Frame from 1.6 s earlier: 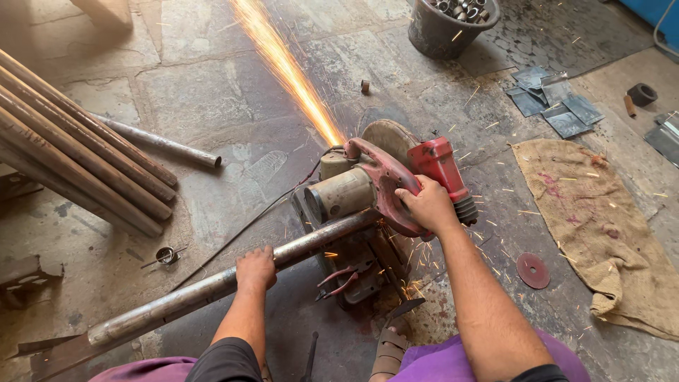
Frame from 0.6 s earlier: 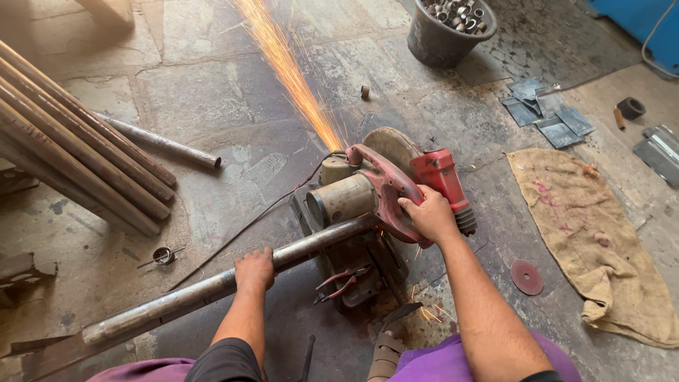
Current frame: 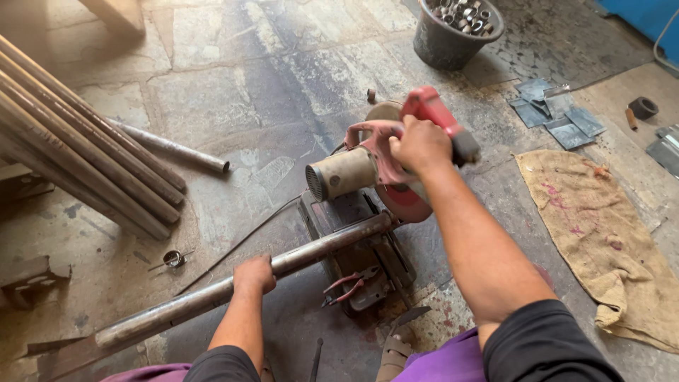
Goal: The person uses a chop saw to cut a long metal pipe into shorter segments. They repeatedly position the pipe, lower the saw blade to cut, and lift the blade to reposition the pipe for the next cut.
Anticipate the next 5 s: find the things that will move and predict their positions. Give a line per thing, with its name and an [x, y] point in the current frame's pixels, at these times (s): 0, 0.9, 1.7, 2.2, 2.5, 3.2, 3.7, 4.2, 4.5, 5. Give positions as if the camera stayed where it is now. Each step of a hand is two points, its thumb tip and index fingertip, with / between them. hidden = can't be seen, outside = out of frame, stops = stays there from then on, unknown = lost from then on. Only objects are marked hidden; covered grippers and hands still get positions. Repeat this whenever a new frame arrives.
long steel pipe: [246, 280] [243, 279] [244, 278] [243, 277] [243, 278] [249, 269] [252, 269] [252, 270] [252, 267] [248, 273]
red chop saw: [388, 155] [379, 125] [379, 125] [379, 125] [379, 125] [379, 125] [372, 120] [385, 157] [385, 153] [386, 167]
red-handled pliers: [350, 284] [341, 288] [401, 280] [415, 220] [386, 274] [346, 277] stops
short steel pipe ring: [388, 218] [388, 218] [388, 218] [374, 188] [392, 201] [392, 201] [392, 201] hidden hidden hidden
left hand: [269, 278]/[267, 264] [263, 280]/[264, 266] [261, 278]/[263, 265] [261, 276]/[262, 263] [267, 278]/[263, 264] [280, 273]/[271, 255] stops
right hand: [393, 142]/[408, 131] [353, 281]/[343, 265] [411, 276]/[411, 282] [422, 231]/[421, 232] [405, 272]/[397, 272] [355, 269]/[352, 253] [369, 77]/[381, 41] [402, 150]/[421, 140] [396, 156]/[391, 133] [399, 167]/[401, 144]

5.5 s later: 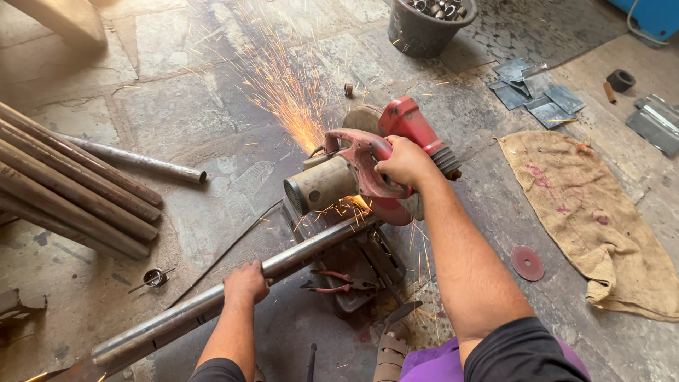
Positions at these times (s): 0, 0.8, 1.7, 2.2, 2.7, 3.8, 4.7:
red chop saw: [371, 168] [371, 170] [373, 174] [374, 177] [375, 179] [375, 186] [376, 188]
right hand: [378, 169]/[380, 150] [380, 172]/[379, 154] [382, 177]/[383, 156] [384, 184]/[384, 160] [386, 189]/[386, 162] [387, 202]/[389, 175] [390, 210]/[392, 182]

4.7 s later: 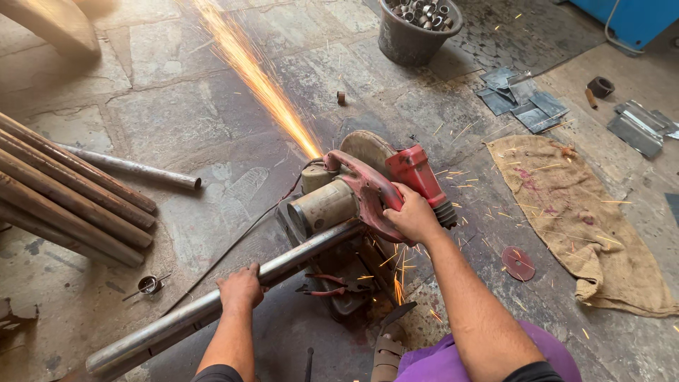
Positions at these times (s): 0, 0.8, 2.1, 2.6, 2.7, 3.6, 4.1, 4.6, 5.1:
long steel pipe: [229, 294] [229, 293] [245, 288] [248, 285] [249, 285] [247, 284] stops
red chop saw: [370, 192] [373, 196] [357, 139] [358, 141] [358, 141] [357, 144] [362, 157] [363, 167] [363, 170]
left hand: [267, 289]/[256, 270] [269, 290]/[257, 271] [274, 287]/[272, 263] [272, 283]/[269, 259] stops
right hand: [386, 213]/[387, 186] [389, 220]/[391, 193] [355, 122]/[356, 120] [359, 126]/[357, 120] [359, 126]/[357, 122] [360, 132]/[355, 123] [368, 155]/[367, 145] [372, 170]/[370, 158] [371, 173]/[370, 162]

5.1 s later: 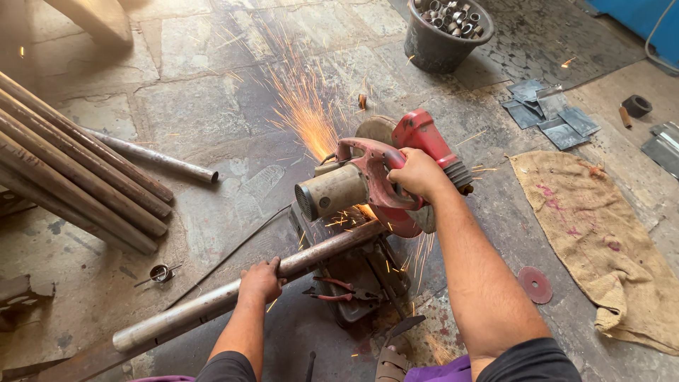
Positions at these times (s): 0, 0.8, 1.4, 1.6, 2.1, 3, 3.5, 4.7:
red chop saw: [382, 175] [382, 176] [382, 181] [383, 181] [384, 186] [382, 190] [382, 191] [384, 196]
right hand: [391, 179]/[390, 167] [392, 181]/[393, 169] [393, 186]/[394, 173] [393, 188]/[394, 174] [395, 194]/[396, 174] [395, 204]/[397, 181] [395, 208]/[400, 185] [397, 217]/[401, 194]

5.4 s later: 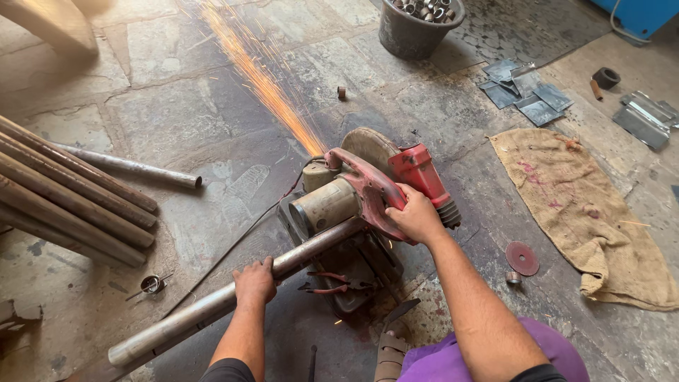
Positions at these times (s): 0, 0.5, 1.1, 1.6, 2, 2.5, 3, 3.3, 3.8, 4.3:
long steel pipe: [239, 289] [245, 288] [241, 287] [276, 284] [258, 284] [263, 278] [260, 277] stops
red chop saw: [371, 191] [372, 178] [362, 138] [362, 140] [362, 143] [363, 145] [362, 151] [366, 159] [369, 167] [368, 168]
short steel pipe ring: hidden hidden [380, 209] [443, 232] [497, 252] stops
left hand: [278, 283]/[270, 260] [271, 283]/[269, 264] [275, 275]/[273, 251] [298, 282]/[302, 261] [290, 278]/[288, 252] [286, 276]/[275, 257] stops
right hand: [388, 212]/[391, 187] [383, 187]/[379, 179] [359, 119]/[363, 121] [359, 121]/[364, 122] [362, 127]/[367, 126] [365, 130]/[365, 128] [369, 137]/[370, 139] [373, 150]/[374, 151] [379, 168]/[379, 165] [378, 168]/[379, 162]

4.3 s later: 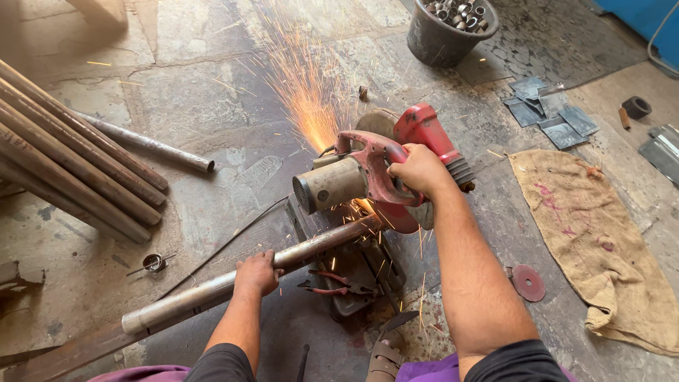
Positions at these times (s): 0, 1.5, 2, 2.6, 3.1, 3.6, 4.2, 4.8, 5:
red chop saw: [381, 171] [381, 175] [383, 177] [382, 182] [382, 185] [383, 188] [382, 191] stops
right hand: [392, 172]/[393, 166] [391, 180]/[394, 172] [392, 184]/[394, 173] [392, 192]/[395, 176] [392, 198]/[396, 182] [393, 204]/[397, 185] [394, 209]/[398, 191] stops

